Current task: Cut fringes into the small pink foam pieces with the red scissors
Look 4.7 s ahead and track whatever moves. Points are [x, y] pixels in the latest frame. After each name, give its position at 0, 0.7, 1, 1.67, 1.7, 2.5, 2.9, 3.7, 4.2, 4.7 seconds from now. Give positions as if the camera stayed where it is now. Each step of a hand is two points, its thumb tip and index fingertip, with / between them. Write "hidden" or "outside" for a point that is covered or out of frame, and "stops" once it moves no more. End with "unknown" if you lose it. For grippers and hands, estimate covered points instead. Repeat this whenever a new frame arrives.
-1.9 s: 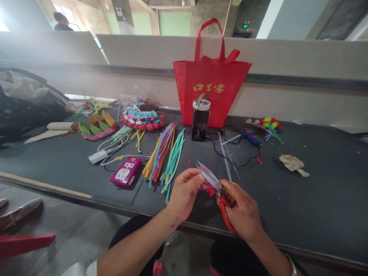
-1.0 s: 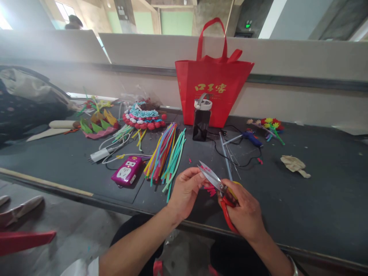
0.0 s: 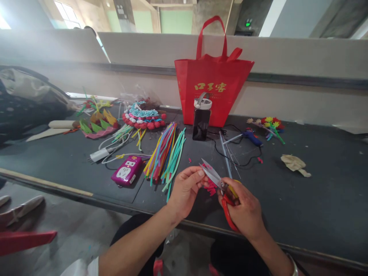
scissors with red and yellow handles: [223, 190] [222, 192] [227, 189] [232, 185] [232, 185] [224, 191] [223, 194] [223, 195] [225, 193] [223, 195]
small pink foam piece: [204, 169] [203, 170] [208, 176] [218, 187] [219, 187] [207, 173] stops
left hand: [204, 173]/[204, 173] [206, 174]/[206, 174] [209, 175]/[209, 177] [221, 191]/[219, 190] [220, 191]/[219, 190] [209, 178]/[208, 180] stops
right hand: [225, 195]/[221, 180] [224, 195]/[220, 182] [222, 189]/[225, 178] [222, 187]/[226, 173] [222, 186]/[227, 172] [222, 196]/[222, 181] [225, 201]/[219, 185] [224, 200]/[219, 185] [223, 197]/[221, 184] [224, 200]/[219, 187]

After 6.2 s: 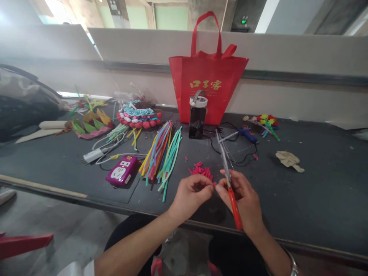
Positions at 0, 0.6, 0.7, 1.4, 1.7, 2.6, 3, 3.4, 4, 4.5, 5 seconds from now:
scissors with red and yellow handles: [229, 185] [219, 191] [219, 191] [218, 191] [217, 191] [218, 192] [218, 191] [228, 185] [235, 185] [234, 186] [218, 188]
small pink foam piece: [214, 185] [201, 173] [201, 173] [200, 171] [200, 171] [200, 172] [201, 171] [208, 179] [217, 189] [217, 189] [198, 170]
left hand: [214, 187]/[214, 189] [204, 177]/[205, 177] [205, 177]/[205, 177] [204, 177]/[203, 177] [204, 176]/[204, 177] [204, 175]/[204, 176] [203, 175]/[204, 176] [209, 179]/[207, 182] [216, 186]/[217, 189] [218, 191]/[217, 192] [201, 173]/[201, 175]
right hand: [218, 188]/[223, 173] [221, 197]/[216, 181] [220, 197]/[215, 181] [220, 196]/[215, 182] [219, 196]/[215, 182] [219, 196]/[214, 182] [217, 194]/[215, 182] [219, 186]/[224, 173] [221, 187]/[225, 172] [222, 187]/[224, 174] [222, 195]/[216, 179]

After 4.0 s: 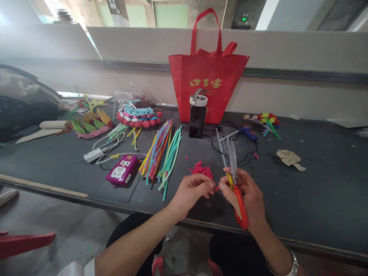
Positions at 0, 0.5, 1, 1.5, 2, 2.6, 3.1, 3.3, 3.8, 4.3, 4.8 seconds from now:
scissors with red and yellow handles: [235, 184] [234, 185] [218, 187] [218, 188] [217, 188] [224, 186] [229, 179] [230, 178] [228, 181] [225, 185] [223, 189]
small pink foam piece: [217, 189] [217, 189] [198, 169] [198, 169] [198, 169] [203, 174] [213, 179] [214, 180] [216, 183] [204, 175] [199, 171]
left hand: [216, 185]/[217, 188] [218, 190]/[217, 191] [201, 172]/[200, 175] [200, 172]/[200, 174] [199, 172]/[199, 173] [206, 173]/[205, 176] [212, 181]/[212, 179] [214, 182]/[213, 180] [217, 185]/[217, 183] [206, 176]/[204, 178] [205, 177]/[203, 177]
right hand: [221, 186]/[225, 171] [222, 186]/[224, 174] [222, 194]/[216, 178] [224, 195]/[216, 179] [223, 194]/[216, 179] [216, 186]/[219, 173] [216, 183]/[220, 169] [217, 183]/[219, 170] [220, 184]/[217, 173] [224, 189]/[221, 174] [229, 194]/[219, 179]

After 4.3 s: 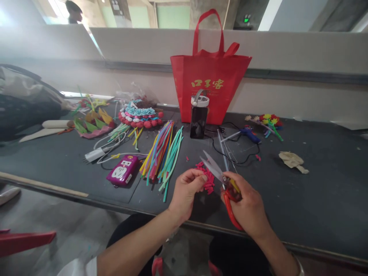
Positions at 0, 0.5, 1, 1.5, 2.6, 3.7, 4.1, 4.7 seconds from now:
scissors with red and yellow handles: [226, 186] [224, 190] [225, 192] [225, 192] [244, 178] [233, 178] [227, 178] [246, 178]
small pink foam piece: [205, 176] [200, 172] [200, 171] [201, 174] [185, 167] hidden hidden hidden
left hand: [207, 177]/[205, 179] [206, 178]/[204, 178] [206, 179]/[204, 180] [208, 179]/[204, 182] [188, 169]/[191, 168] [195, 166]/[195, 170] [196, 167]/[198, 164] [191, 164]/[192, 165]
right hand: [225, 191]/[222, 175] [230, 195]/[220, 180] [234, 197]/[222, 182] [233, 198]/[222, 184] [243, 183]/[244, 172] [230, 182]/[231, 170] [223, 182]/[225, 170] [249, 185]/[245, 172]

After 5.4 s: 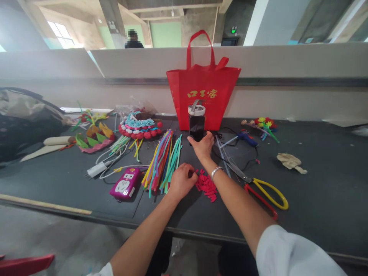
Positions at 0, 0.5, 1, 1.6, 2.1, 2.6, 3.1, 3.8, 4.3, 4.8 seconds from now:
right hand: [191, 137]/[208, 132] [191, 134]/[206, 131] [190, 135]/[205, 131] [190, 134]/[203, 131] [192, 141]/[210, 130] [187, 139]/[210, 130] [205, 154]/[196, 147] [210, 149]/[198, 139] [208, 149]/[197, 136] [207, 147]/[197, 135]

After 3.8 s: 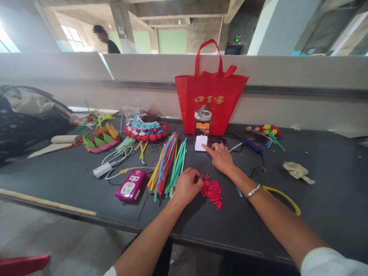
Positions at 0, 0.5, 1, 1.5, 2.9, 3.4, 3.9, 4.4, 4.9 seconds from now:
scissors with red and yellow handles: [262, 189] [262, 189] [262, 189] [262, 189] [259, 192] [262, 195] [284, 190] [252, 198] [231, 197]
small pink foam piece: [202, 177] [202, 177] [202, 178] [202, 177] [208, 179] [207, 177] [208, 176] [213, 176] [212, 179]
left hand: [198, 180]/[201, 182] [198, 180]/[201, 181] [198, 180]/[201, 181] [198, 180]/[201, 181] [208, 183]/[208, 185] [208, 180]/[208, 181] [209, 179]/[208, 182] [214, 178]/[211, 181] [215, 181]/[213, 184]
right hand: [215, 154]/[203, 143] [212, 153]/[202, 140] [212, 152]/[203, 140] [211, 152]/[202, 140] [265, 191]/[259, 179] [267, 206]/[263, 191] [281, 198]/[266, 184] [236, 199]/[242, 183] [228, 203]/[226, 187]

